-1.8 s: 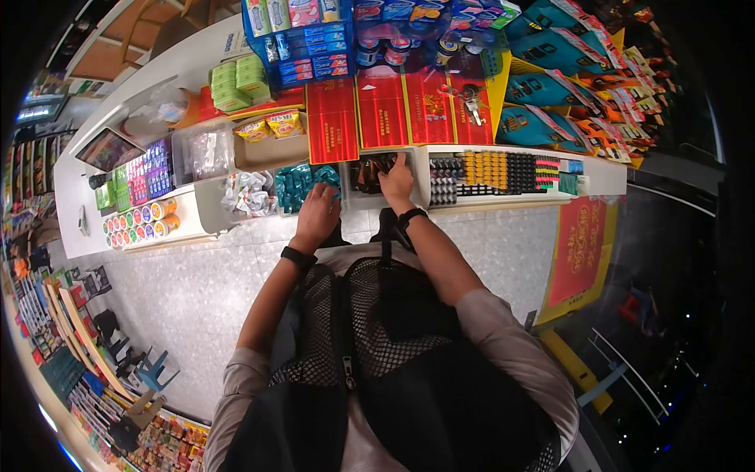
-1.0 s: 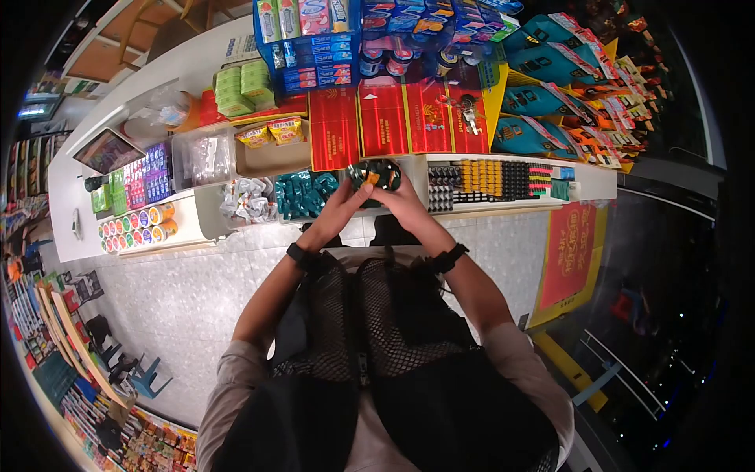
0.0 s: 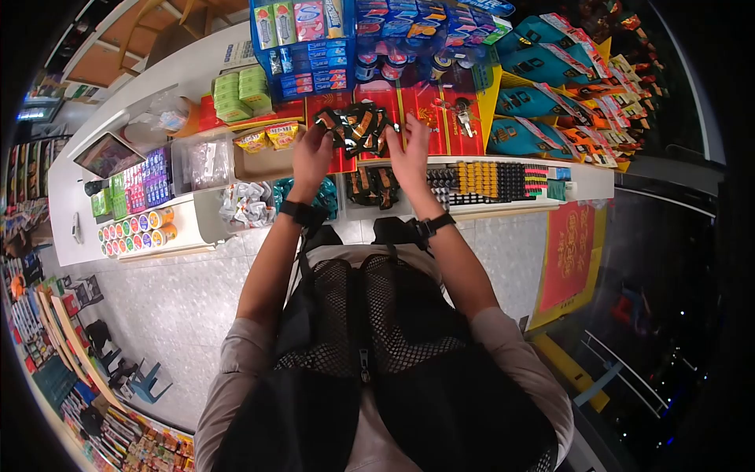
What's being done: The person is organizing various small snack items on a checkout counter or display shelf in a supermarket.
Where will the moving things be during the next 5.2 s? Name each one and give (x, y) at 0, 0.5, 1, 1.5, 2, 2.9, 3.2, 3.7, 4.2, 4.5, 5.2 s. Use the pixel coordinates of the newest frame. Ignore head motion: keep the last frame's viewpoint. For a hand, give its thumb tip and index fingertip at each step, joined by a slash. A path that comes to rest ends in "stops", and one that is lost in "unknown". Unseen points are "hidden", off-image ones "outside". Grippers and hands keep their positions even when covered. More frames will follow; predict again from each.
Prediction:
small bunch of dark green and orange snack packets: hidden hidden (369, 183) (368, 183) (398, 106) (393, 108) (393, 108) (393, 108) (393, 108) (393, 108) hidden
dark green and orange snack packet: hidden hidden hidden hidden hidden (375, 186) (401, 124) (412, 116) hidden hidden hidden
dark green and orange snack packet: hidden hidden hidden hidden hidden hidden hidden (375, 181) (384, 140) (401, 123) (399, 124)
left hand: (329, 135)/(325, 128) (348, 201)/(345, 200) (348, 201)/(347, 198) (353, 201)/(351, 196) (354, 199)/(352, 195) (338, 209)/(338, 206) (342, 208)/(341, 204) (332, 217)/(330, 214) (336, 212)/(333, 209) (339, 213)/(337, 211) (233, 364)/(237, 362)
right hand: (390, 132)/(408, 118) (354, 180)/(370, 175) (371, 194)/(375, 184) (380, 188)/(378, 176) (403, 113)/(406, 113) (374, 193)/(381, 178) (408, 130)/(421, 121) (376, 184)/(380, 176) (398, 141)/(395, 135) (409, 130)/(419, 119) (365, 195)/(370, 186)

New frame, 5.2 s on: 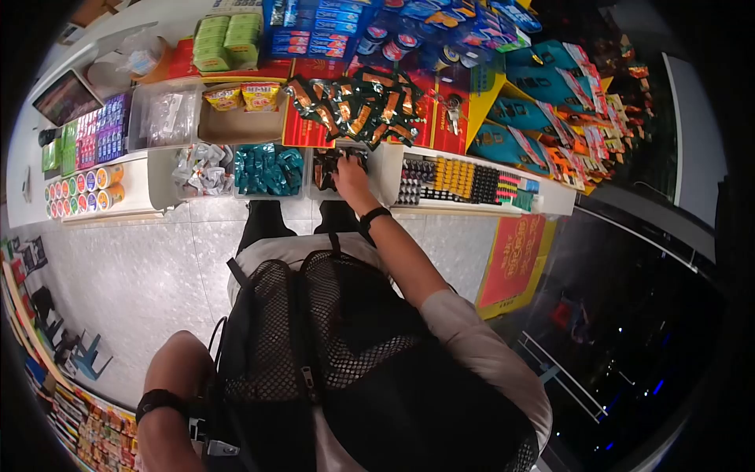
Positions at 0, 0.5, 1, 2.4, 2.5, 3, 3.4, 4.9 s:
dark green and orange snack packet: (339, 164) (369, 145) hidden hidden hidden hidden hidden hidden
small bunch of dark green and orange snack packets: hidden hidden hidden (339, 165) (340, 163) (371, 147) hidden hidden
left hand: (195, 370)/(199, 366) (324, 188)/(319, 197) (333, 164)/(326, 161) (328, 178)/(326, 173) (326, 175)/(326, 169) (345, 161)/(341, 152) (333, 163)/(329, 155) (328, 176)/(324, 178)
right hand: (332, 174)/(340, 165) (388, 144)/(391, 151) (353, 175)/(356, 165) (348, 175)/(352, 172) (348, 174)/(352, 172) (384, 156)/(390, 149) (359, 176)/(364, 175) (351, 172)/(351, 170)

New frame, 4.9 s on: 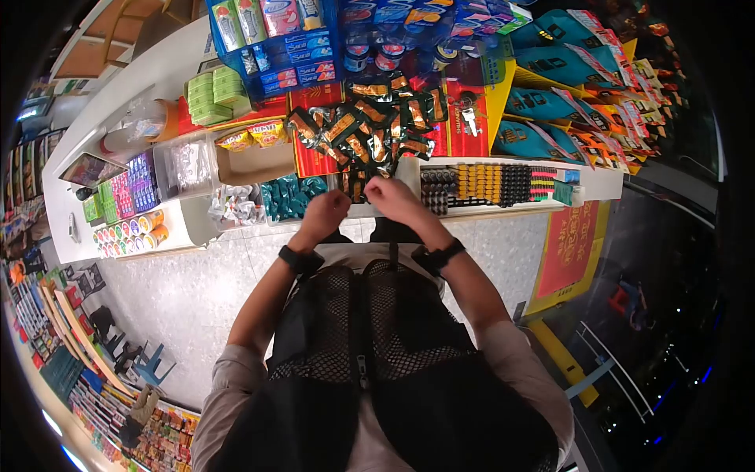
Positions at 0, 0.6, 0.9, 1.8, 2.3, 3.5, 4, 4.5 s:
dark green and orange snack packet: hidden (355, 177) (365, 165) hidden hidden hidden hidden hidden
dark green and orange snack packet: hidden hidden hidden (367, 205) (411, 150) hidden hidden hidden
dark green and orange snack packet: hidden hidden hidden hidden hidden hidden (357, 184) (359, 207)
left hand: (347, 200)/(345, 200) (352, 192)/(353, 188) (353, 167)/(347, 169) (362, 207)/(355, 202) (356, 188)/(355, 179) (365, 207)/(368, 214) (341, 211)/(338, 216) (353, 205)/(351, 215)
right hand: (368, 194)/(368, 191) (360, 193)/(362, 186) (393, 196)/(400, 198) (375, 201)/(382, 197) (416, 158)/(425, 151) (381, 203)/(384, 208) (345, 195)/(355, 197) (362, 212)/(371, 219)

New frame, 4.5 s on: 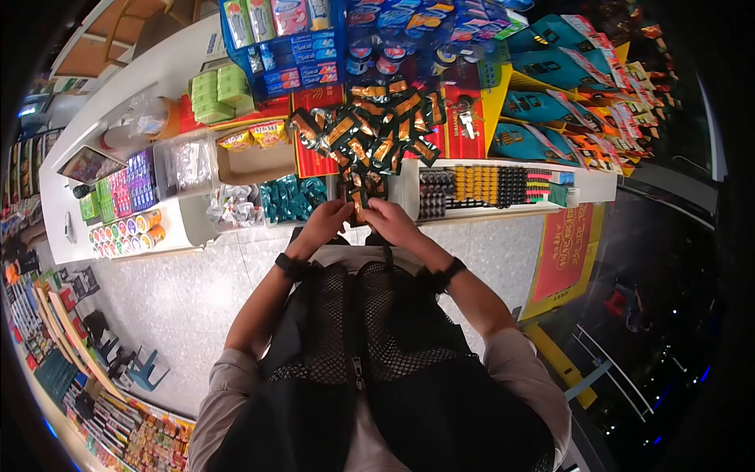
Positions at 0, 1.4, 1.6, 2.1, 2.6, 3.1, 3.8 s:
dark green and orange snack packet: hidden (353, 200) (361, 153) hidden hidden hidden hidden
dark green and orange snack packet: hidden hidden hidden hidden (351, 187) (368, 185) hidden
left hand: (354, 205)/(351, 216) (353, 207)/(351, 215) (346, 174)/(353, 178) (326, 219)/(324, 222) (337, 214)/(333, 219) (358, 197)/(360, 203) (330, 210)/(327, 215)
right hand: (362, 212)/(371, 219) (356, 216)/(366, 217) (377, 173)/(377, 173) (342, 200)/(351, 198) (341, 192)/(350, 194) (375, 187)/(374, 191) (350, 194)/(358, 193)

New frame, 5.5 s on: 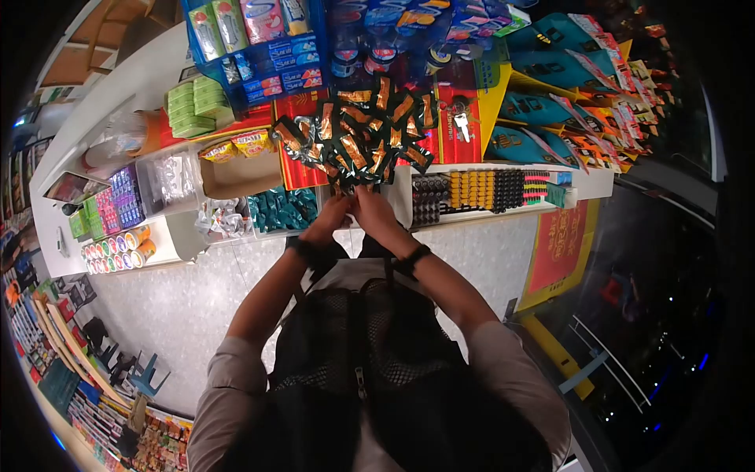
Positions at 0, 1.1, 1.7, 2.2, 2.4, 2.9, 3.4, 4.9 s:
small bunch of dark green and orange snack packets: hidden (358, 186) (368, 159) hidden hidden hidden hidden hidden
dark green and orange snack packet: hidden hidden hidden hidden hidden hidden (355, 190) (353, 212)
left hand: (349, 193)/(355, 203) (359, 187)/(351, 192) (347, 167)/(349, 179) (356, 208)/(352, 211) (351, 206)/(346, 206) (346, 202)/(352, 206) (357, 203)/(349, 202) (342, 210)/(337, 211)
right hand: (355, 201)/(358, 195) (358, 202)/(364, 192) (384, 174)/(385, 176) (359, 191)/(368, 187) (360, 189)/(364, 187) (378, 195)/(382, 183) (368, 201)/(365, 195) (357, 207)/(363, 201)

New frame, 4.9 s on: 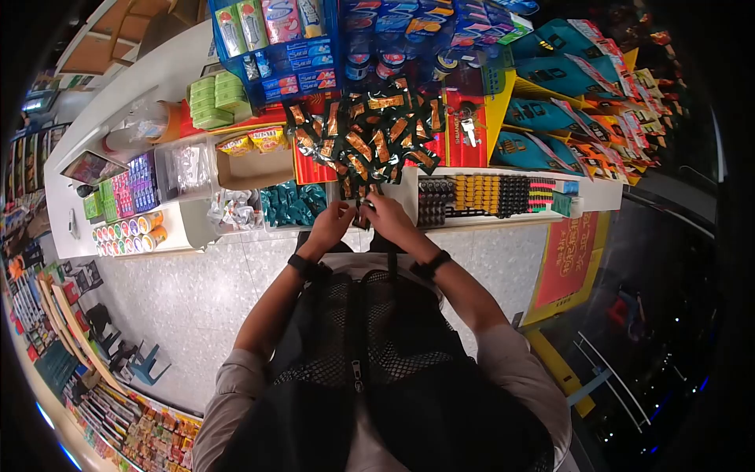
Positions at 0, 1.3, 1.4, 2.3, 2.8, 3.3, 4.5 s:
dark green and orange snack packet: hidden (377, 189) (370, 187) (358, 171) hidden hidden hidden
left hand: (350, 208)/(346, 210) (355, 209)/(352, 211) (359, 209)/(356, 208) (336, 174)/(341, 178) (316, 213)/(317, 216) (333, 219)/(332, 221) (353, 195)/(345, 187)
right hand: (364, 205)/(371, 200) (378, 199)/(382, 190) (373, 195)/(378, 187) (391, 188)/(394, 181) (353, 196)/(358, 195) (371, 194)/(374, 190) (350, 202)/(355, 200)

